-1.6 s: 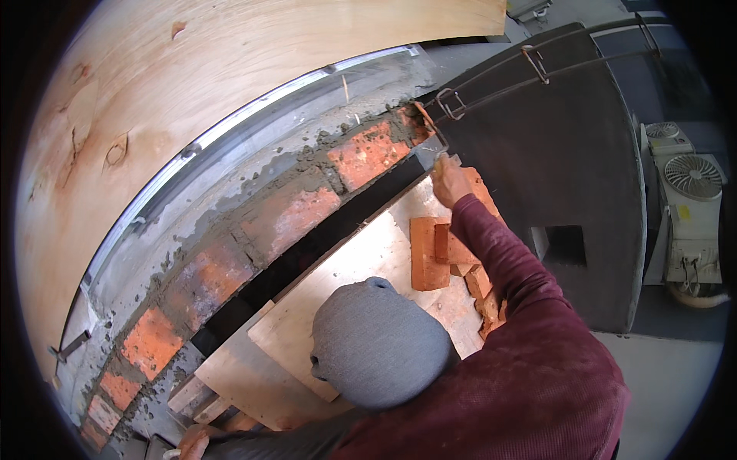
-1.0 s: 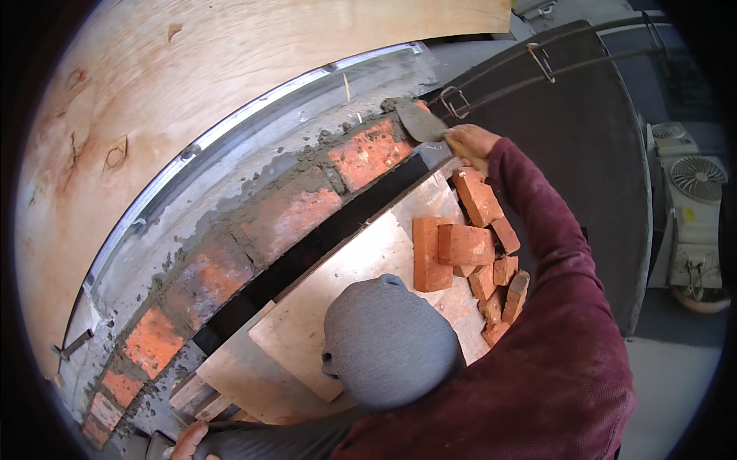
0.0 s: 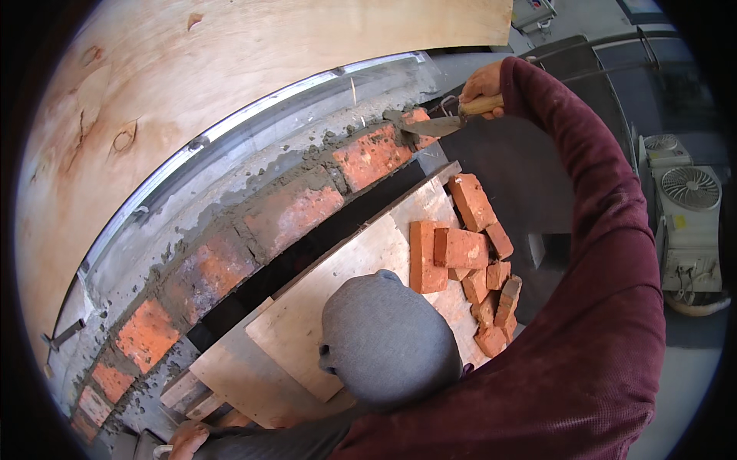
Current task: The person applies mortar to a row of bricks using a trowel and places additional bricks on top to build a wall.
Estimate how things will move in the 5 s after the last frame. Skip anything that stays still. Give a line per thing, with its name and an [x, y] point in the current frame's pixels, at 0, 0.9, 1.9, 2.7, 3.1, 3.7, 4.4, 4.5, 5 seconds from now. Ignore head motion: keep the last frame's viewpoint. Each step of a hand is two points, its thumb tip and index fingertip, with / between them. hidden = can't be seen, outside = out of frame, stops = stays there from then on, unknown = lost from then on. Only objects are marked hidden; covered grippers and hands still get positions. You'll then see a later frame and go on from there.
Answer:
steel trowel with wooden handle: [448, 123] [446, 104] [437, 171] [448, 155] [442, 157] [329, 232] [346, 173] [277, 182] [245, 189]
left hand: outside/[203, 435] outside/[199, 436] outside/[202, 437] [200, 459]/[203, 435] outside/[195, 440] outside outside outside outside
right hand: [460, 98]/[468, 112] [458, 89]/[457, 107] [464, 181]/[457, 193] [460, 164]/[449, 175] [455, 172]/[447, 183] [375, 244]/[370, 240] [383, 209]/[377, 190] [329, 206]/[317, 191] [300, 206]/[256, 195]

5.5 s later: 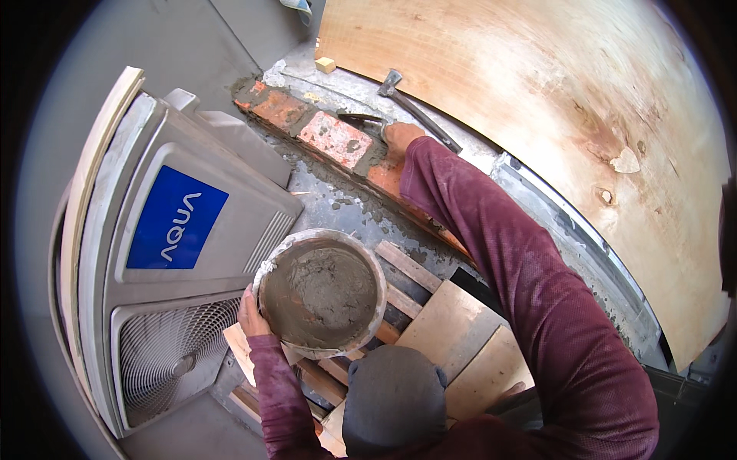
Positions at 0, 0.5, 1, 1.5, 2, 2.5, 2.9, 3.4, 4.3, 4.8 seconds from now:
steel trowel with wooden handle: [368, 121] [487, 209] [516, 234] [548, 257] [559, 302] [599, 371] [608, 372] [573, 389] [519, 278] [496, 307]
round mortar bucket: [320, 292] [319, 296] [313, 291] [331, 279] [348, 276] [410, 293] [456, 312] [437, 294] [488, 322] [484, 319]
left hand: [242, 292]/[251, 284] [241, 294]/[259, 285] [241, 286]/[254, 282] [251, 258]/[258, 252] [271, 246]/[277, 238] [326, 252]/[328, 243] [393, 269]/[399, 260] [370, 245]/[375, 244] [482, 263]/[472, 268] [470, 264]/[462, 270]
right hand: [396, 152]/[394, 143] [520, 250]/[509, 227] [543, 269]/[533, 246] [573, 301]/[565, 276] [564, 335]/[558, 338] [597, 379]/[583, 383] [603, 383]/[593, 389] [568, 422]/[572, 424] [547, 306]/[546, 298] [533, 342]/[528, 329]

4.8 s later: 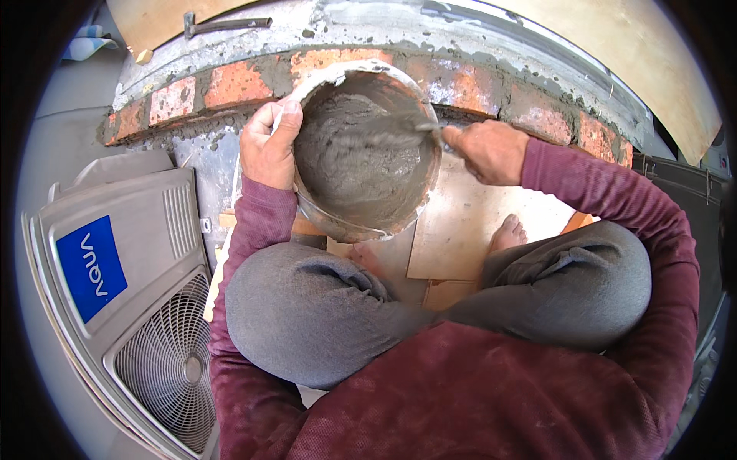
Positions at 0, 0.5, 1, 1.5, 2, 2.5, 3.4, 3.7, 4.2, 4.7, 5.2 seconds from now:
steel trowel with wooden handle: [397, 131] [388, 185] [401, 153] [618, 151] [621, 145] [605, 172] [654, 186] [646, 154] [636, 183] [603, 168] [577, 163]
round mortar bucket: [364, 149] [359, 152] [313, 168] [308, 164] stops
left hand: [292, 102]/[302, 113] [295, 108]/[308, 113] [219, 166]/[234, 155] [153, 142]/[160, 148] [168, 62]/[175, 65] [257, 28]/[259, 41] [317, 45]/[315, 61] [345, 55]/[335, 75] [331, 53]/[327, 74] [333, 54]/[329, 75] [225, 78]/[239, 90]
right hand: [473, 153]/[456, 139] [428, 208]/[416, 203] [472, 198]/[456, 186] [597, 177]/[601, 176] [611, 160]/[607, 154] [593, 178]/[583, 179] [649, 208]/[648, 212] [648, 176]/[647, 181] [644, 203]/[637, 212] [606, 190]/[594, 196] [571, 178]/[558, 172]

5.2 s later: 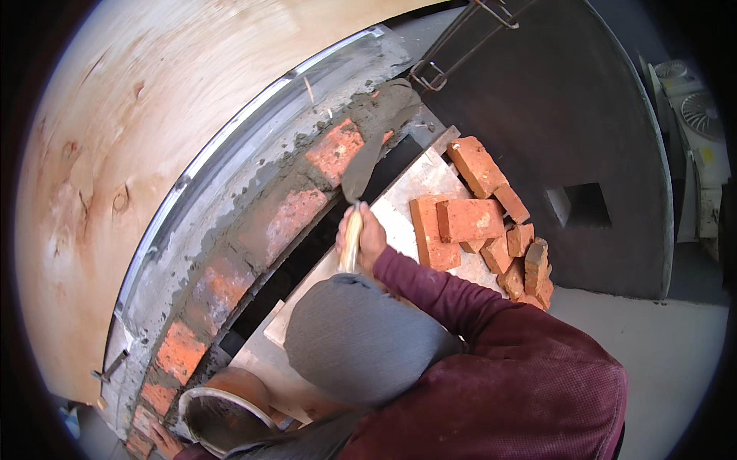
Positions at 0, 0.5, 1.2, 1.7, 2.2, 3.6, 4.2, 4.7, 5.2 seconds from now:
steel trowel with wooden handle: [358, 184] [245, 318] [269, 376] [267, 395] [269, 357] [363, 199] [403, 132] [405, 120] [392, 98]
round mortar bucket: [228, 414] [232, 393] [237, 422] [232, 419] [233, 416] [211, 443] stops
left hand: [156, 419]/[165, 409] [192, 433]/[190, 421] [192, 425]/[191, 414] [192, 430]/[192, 416] [215, 455]/[212, 446] [294, 302]/[299, 294] [319, 319]/[322, 308] [309, 325]/[315, 316] [311, 327]/[317, 318]
right hand: [367, 203]/[351, 216] [294, 321]/[288, 305] [288, 363]/[284, 358] [295, 383]/[290, 382] [324, 337]/[312, 335] [371, 220]/[367, 235] [419, 140]/[427, 159] [430, 133]/[438, 135] [422, 121]/[433, 123]

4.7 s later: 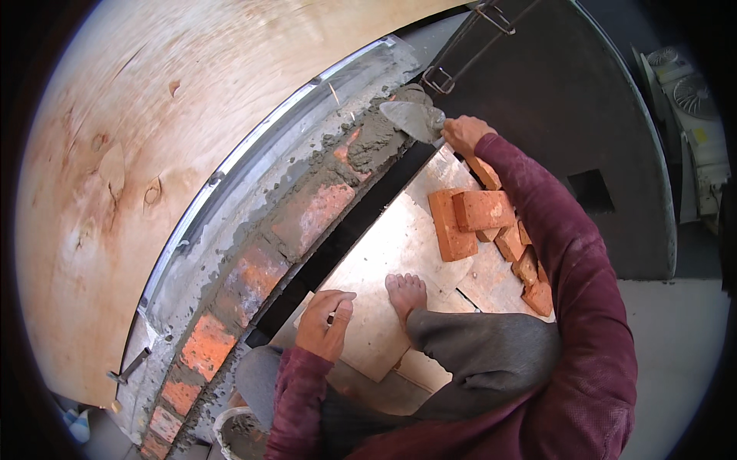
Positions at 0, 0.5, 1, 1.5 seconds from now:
steel trowel with wooden handle: [421, 122] [411, 102] [389, 125] [403, 154]
left hand: [349, 303]/[352, 296] [351, 304]/[354, 298] [365, 307]/[368, 301] [351, 302]/[352, 298]
right hand: [445, 133]/[452, 134] [439, 121]/[447, 122] [417, 147]/[421, 145] [409, 158]/[400, 166]

